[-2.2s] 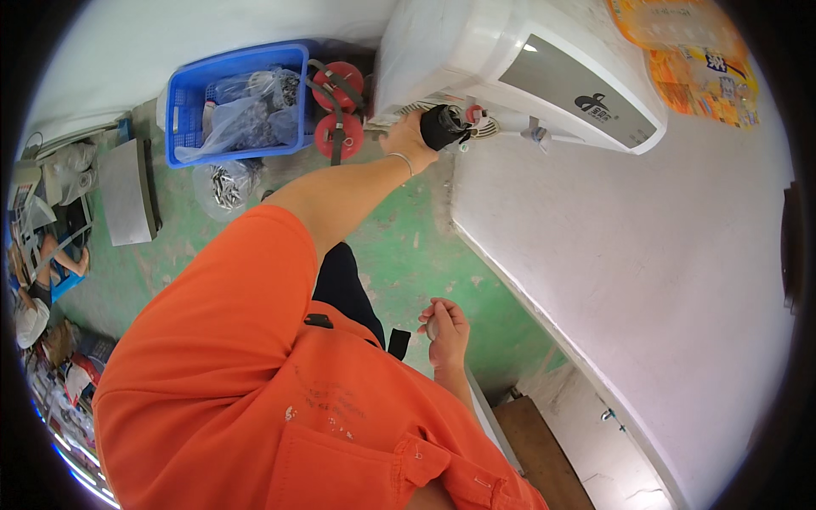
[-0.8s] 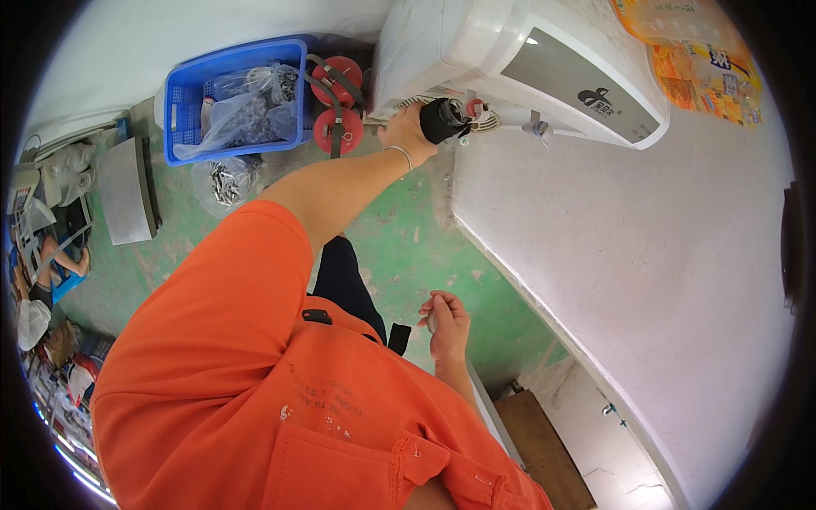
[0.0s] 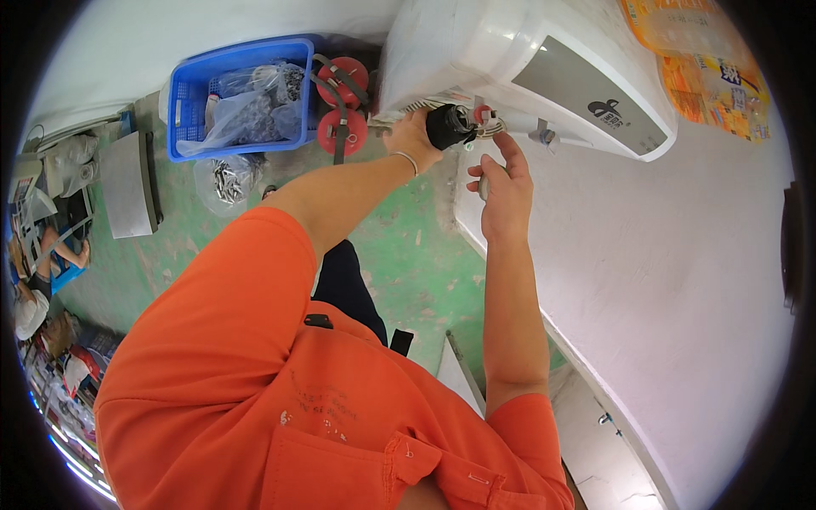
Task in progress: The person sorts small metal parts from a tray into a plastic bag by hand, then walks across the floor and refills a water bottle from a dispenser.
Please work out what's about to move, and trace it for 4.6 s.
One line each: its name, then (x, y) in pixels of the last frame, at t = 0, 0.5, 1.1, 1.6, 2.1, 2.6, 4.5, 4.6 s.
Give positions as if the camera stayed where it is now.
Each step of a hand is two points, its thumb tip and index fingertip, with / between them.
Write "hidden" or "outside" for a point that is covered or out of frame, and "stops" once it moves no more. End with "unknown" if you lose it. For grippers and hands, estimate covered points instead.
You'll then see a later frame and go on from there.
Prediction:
bottle lid with white, green and yellow label: (483, 186) (479, 179) (486, 181) (492, 168) (496, 155) (492, 155) hidden hidden
right hand: (487, 160)/(500, 136) (483, 151)/(494, 127) (489, 151)/(501, 134) (478, 151)/(495, 129) (476, 148)/(490, 129) stops

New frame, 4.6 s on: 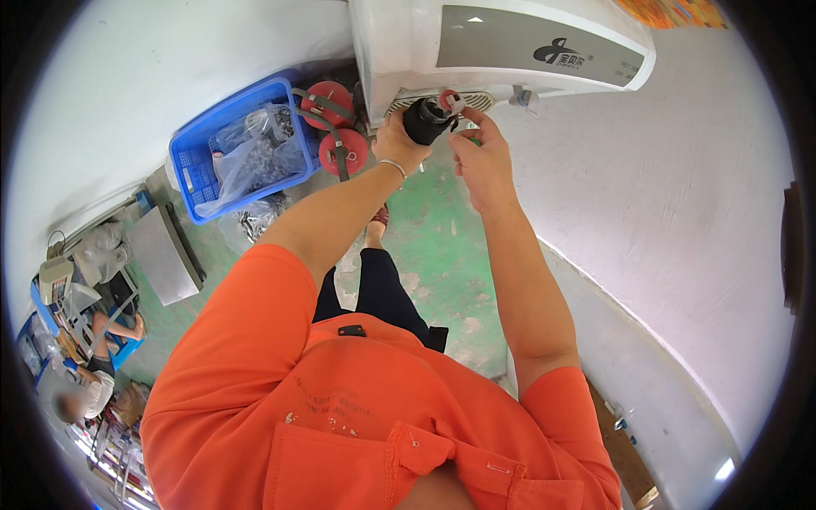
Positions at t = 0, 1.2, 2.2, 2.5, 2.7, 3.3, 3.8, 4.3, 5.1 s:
black water bottle: (423, 121) hidden (426, 119) (427, 122) (425, 143) (333, 280) (269, 391) (246, 454) (206, 466)
bottle lid with white, green and yellow label: hidden (470, 135) (470, 135) (473, 172) (488, 175) hidden hidden (242, 490) (198, 487)
right hand: (452, 137)/(463, 112) (452, 139)/(460, 116) (453, 138)/(460, 118) (470, 140)/(471, 135) (467, 162)/(476, 157) (301, 319)/(292, 323) (260, 449)/(249, 450) (255, 492)/(233, 488) (202, 486)/(199, 488)

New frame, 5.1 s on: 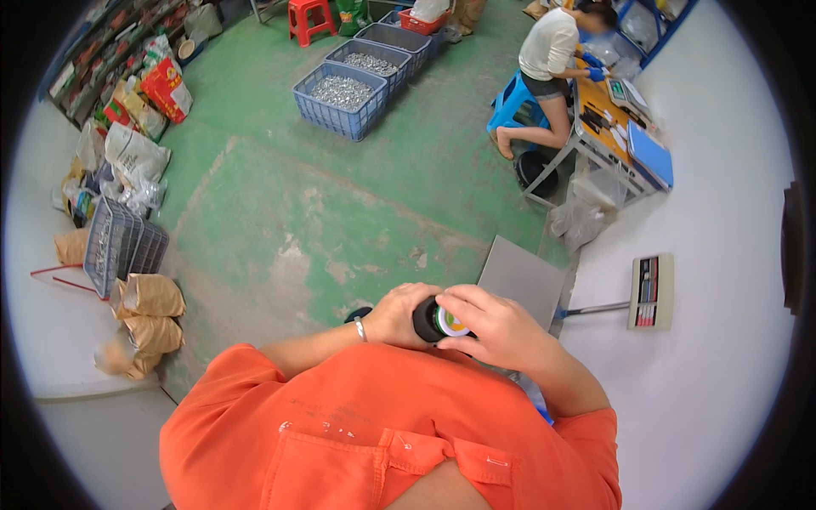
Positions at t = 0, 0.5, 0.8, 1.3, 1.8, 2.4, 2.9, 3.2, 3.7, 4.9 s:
black water bottle: (430, 319) (373, 151) (379, 106) (419, 44) (432, 9) outside outside outside outside outside
bottle lid with white, green and yellow label: (453, 320) (378, 117) (386, 73) (429, 17) outside outside outside outside outside outside
left hand: (437, 341)/(443, 294) (376, 171)/(383, 130) (387, 116)/(388, 88) (432, 52)/(426, 34) (436, 15)/(435, 2) outside outside outside outside outside
right hand: (448, 346)/(447, 304) (389, 137)/(373, 99) (390, 92)/(380, 56) (430, 28)/(426, 8) outside outside outside outside outside (539, 2)/(539, 2)

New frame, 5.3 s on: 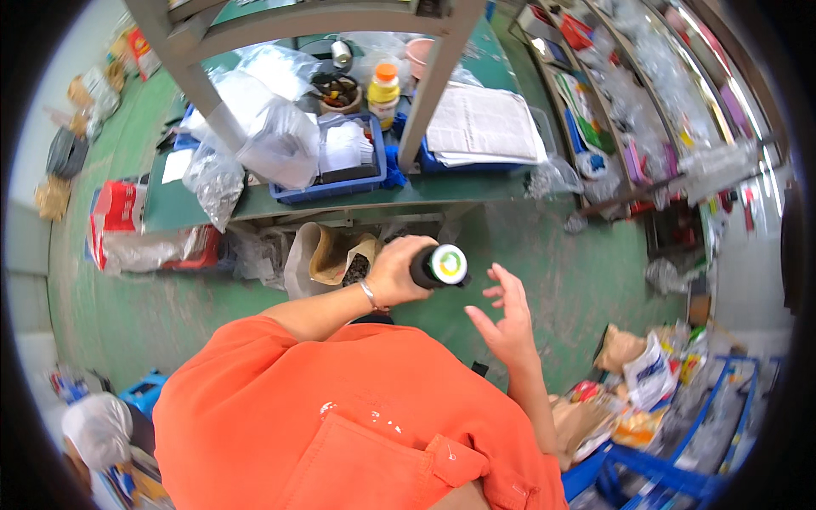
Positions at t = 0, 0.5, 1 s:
black water bottle: (430, 266) (477, 212) (472, 105)
bottle lid with white, green and yellow label: (447, 264) (496, 200) (494, 78)
left hand: (431, 284)/(436, 245) (481, 229)/(472, 192) (369, 274)/(342, 274)
right hand: (476, 311)/(497, 274) (495, 218)/(489, 184) (492, 96)/(486, 69)

